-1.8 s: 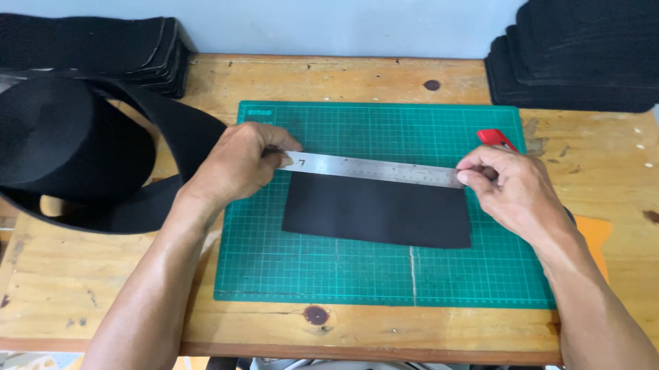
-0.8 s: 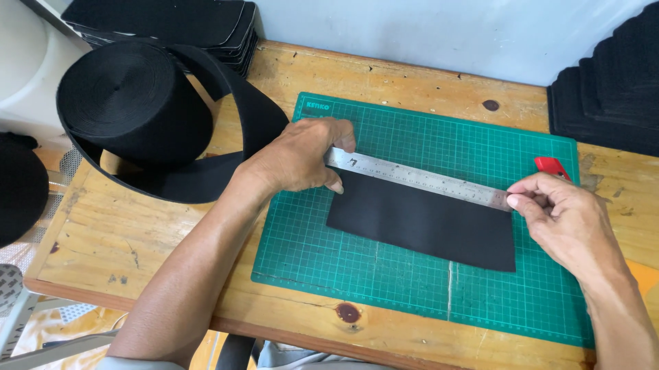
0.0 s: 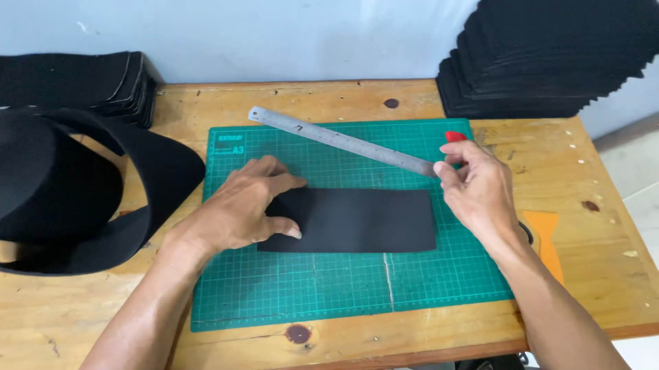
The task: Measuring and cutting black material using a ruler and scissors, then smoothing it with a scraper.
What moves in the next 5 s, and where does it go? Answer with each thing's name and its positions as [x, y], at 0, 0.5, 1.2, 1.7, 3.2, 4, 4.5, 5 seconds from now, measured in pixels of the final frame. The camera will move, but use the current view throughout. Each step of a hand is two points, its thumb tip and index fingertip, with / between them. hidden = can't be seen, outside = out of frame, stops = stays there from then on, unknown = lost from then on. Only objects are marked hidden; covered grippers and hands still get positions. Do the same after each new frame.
black rectangular fabric piece: [348, 220] [342, 208] [353, 180] [351, 172] [320, 243] [349, 266] [326, 259] [326, 259]
orange plastic scraper: [545, 242] [545, 242] [545, 242] [545, 242] [566, 250] [608, 260] [363, 265] [350, 180]
left hand: [296, 233]/[302, 190] [284, 209]/[284, 183] [278, 186]/[278, 174] [279, 196]/[284, 189] [293, 269]/[278, 223] [356, 311]/[338, 272] [358, 321]/[341, 277] [356, 319]/[338, 277]
right hand: [442, 164]/[444, 153] [418, 190]/[415, 172] [439, 161]/[436, 162] [429, 183]/[436, 155] [579, 286]/[582, 296] [592, 276]/[604, 281] [384, 303]/[367, 258] [354, 197]/[360, 175]

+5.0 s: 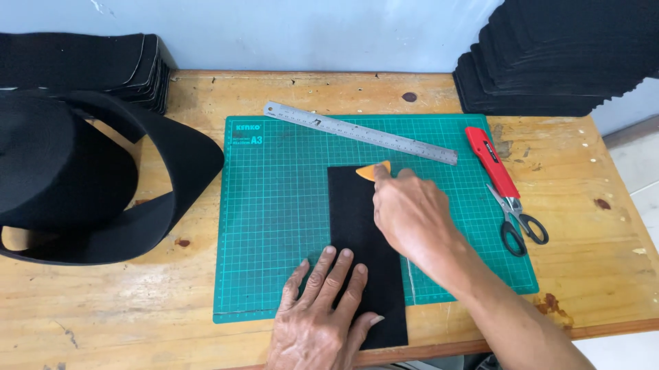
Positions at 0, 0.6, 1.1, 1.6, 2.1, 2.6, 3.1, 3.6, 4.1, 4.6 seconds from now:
orange plastic scraper: [375, 172] [367, 231] [354, 178] [335, 180] [347, 248] [334, 171] [354, 155] [377, 176] [441, 198] [436, 213]
left hand: [381, 309]/[363, 268] [375, 311]/[355, 272] [373, 319]/[354, 271] [372, 318]/[357, 279] [371, 311]/[356, 275] [372, 317]/[355, 276] [374, 315]/[357, 276] [374, 315]/[357, 278] [354, 283]/[352, 237] [369, 281]/[332, 236]
right hand: [375, 189]/[380, 167] [378, 257]/[369, 223] [365, 190]/[353, 172] [347, 194]/[338, 177] [364, 279]/[353, 242] [348, 185]/[343, 169] [369, 167]/[361, 154] [385, 194]/[380, 170] [445, 212]/[442, 186] [438, 235]/[430, 206]

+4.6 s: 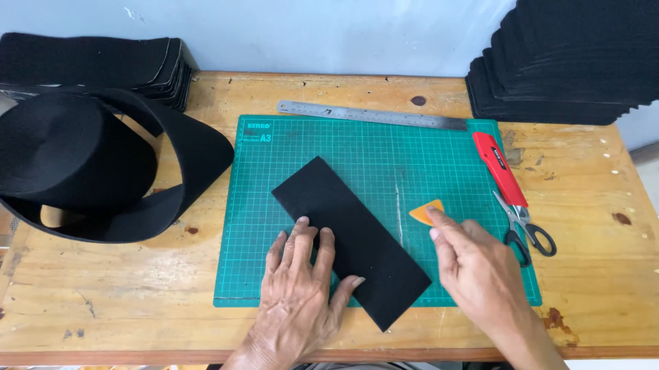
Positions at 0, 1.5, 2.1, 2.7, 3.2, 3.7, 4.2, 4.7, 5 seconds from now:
black rectangular fabric piece: [350, 239] [352, 220] [342, 222] [341, 220] [339, 220] [347, 219] [346, 222] [374, 232] [366, 230]
orange plastic scraper: [427, 214] [435, 230] [351, 183] [377, 183] [397, 184] [416, 186] [433, 168] [451, 198] [409, 233]
left hand: [361, 277]/[329, 232] [379, 259]/[326, 220] [352, 290]/[343, 247] [355, 299]/[344, 245] [359, 299]/[345, 245] [362, 304]/[345, 246] [370, 308]/[348, 248] [406, 337]/[368, 264] [394, 331]/[373, 269]
right hand: [437, 238]/[430, 208] [440, 256]/[434, 223] [356, 205]/[350, 179] [382, 202]/[375, 180] [405, 200]/[397, 184] [426, 200]/[417, 183] [444, 177]/[437, 161] [458, 214]/[452, 191] [417, 261]/[405, 228]

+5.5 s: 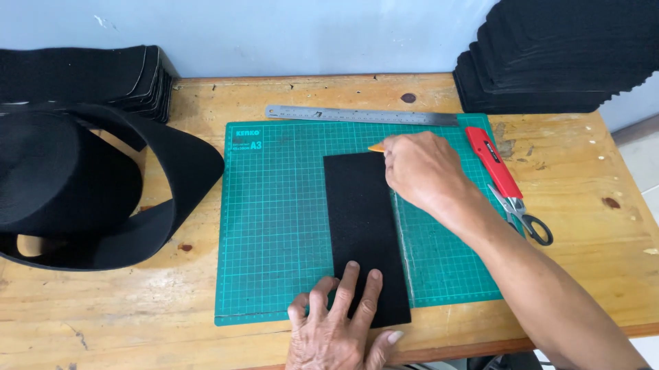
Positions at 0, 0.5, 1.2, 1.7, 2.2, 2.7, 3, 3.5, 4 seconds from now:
black rectangular fabric piece: [366, 234] [366, 234] [366, 234] [366, 234] [366, 234] [366, 234] [380, 228] [225, 158] [341, 138]
orange plastic scraper: [378, 148] [365, 146] [347, 152] [332, 168] [335, 182] [380, 154] [456, 134] [540, 135] [528, 145]
left hand: [402, 330]/[375, 272] [403, 328]/[375, 269] [403, 325]/[374, 266] [404, 327]/[375, 268] [408, 331]/[376, 269] [394, 310]/[377, 270] [370, 295]/[360, 279] [230, 187]/[180, 156] [294, 139]/[273, 128]
right hand: [394, 154]/[386, 156] [376, 160]/[369, 146] [365, 159]/[358, 158] [355, 172]/[338, 168] [349, 191]/[341, 201] [391, 174]/[382, 156] [463, 145]/[456, 121] [535, 147]/[548, 121] [524, 156]/[531, 130]

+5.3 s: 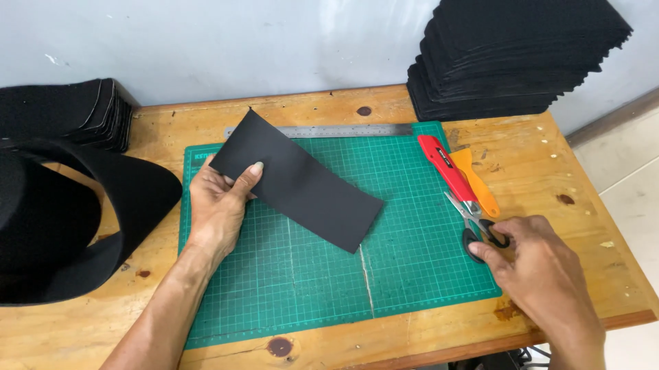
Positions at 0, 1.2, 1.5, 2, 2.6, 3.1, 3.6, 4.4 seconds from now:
black rectangular fabric piece: [299, 185] [317, 209] [324, 184] [294, 192] [277, 175] [279, 182] [285, 188] [291, 191]
black-handled scissors: [478, 226] [335, 145] [377, 127] [352, 137] [344, 177] stops
left hand: [261, 165]/[243, 163] [292, 187]/[282, 168] [279, 163]/[258, 153] [339, 164]/[332, 143] [322, 144]/[307, 117] [321, 152]/[309, 129] [328, 162]/[321, 142] [326, 160]/[323, 154]
right hand: [477, 248]/[495, 230] [347, 172]/[356, 132] [363, 149]/[387, 129] [346, 164]/[365, 149] [361, 202]/[366, 208] [353, 203]/[363, 214] stops

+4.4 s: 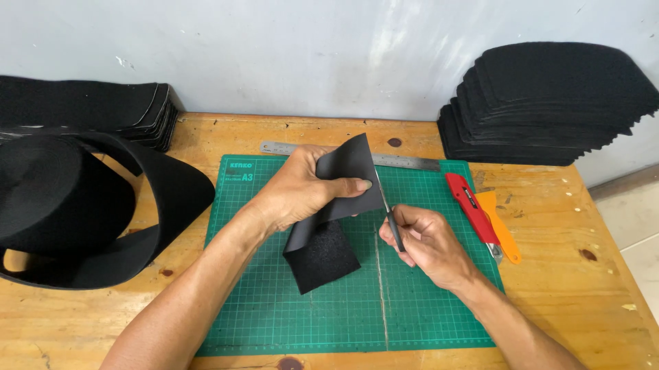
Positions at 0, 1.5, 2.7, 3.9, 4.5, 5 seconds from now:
black rectangular fabric piece: [327, 214] [328, 234] [330, 211] [341, 220] [341, 221] [340, 230]
left hand: [358, 187]/[356, 180] [386, 194]/[362, 191] [368, 182]/[364, 167] [377, 177]/[376, 181] [377, 182]/[378, 184] [386, 194]/[383, 196]
right hand: [382, 229]/[392, 243] [382, 234]/[412, 214] [393, 237]/[397, 244] [394, 232]/[400, 244] [392, 236]/[397, 245] [388, 230]/[399, 245]

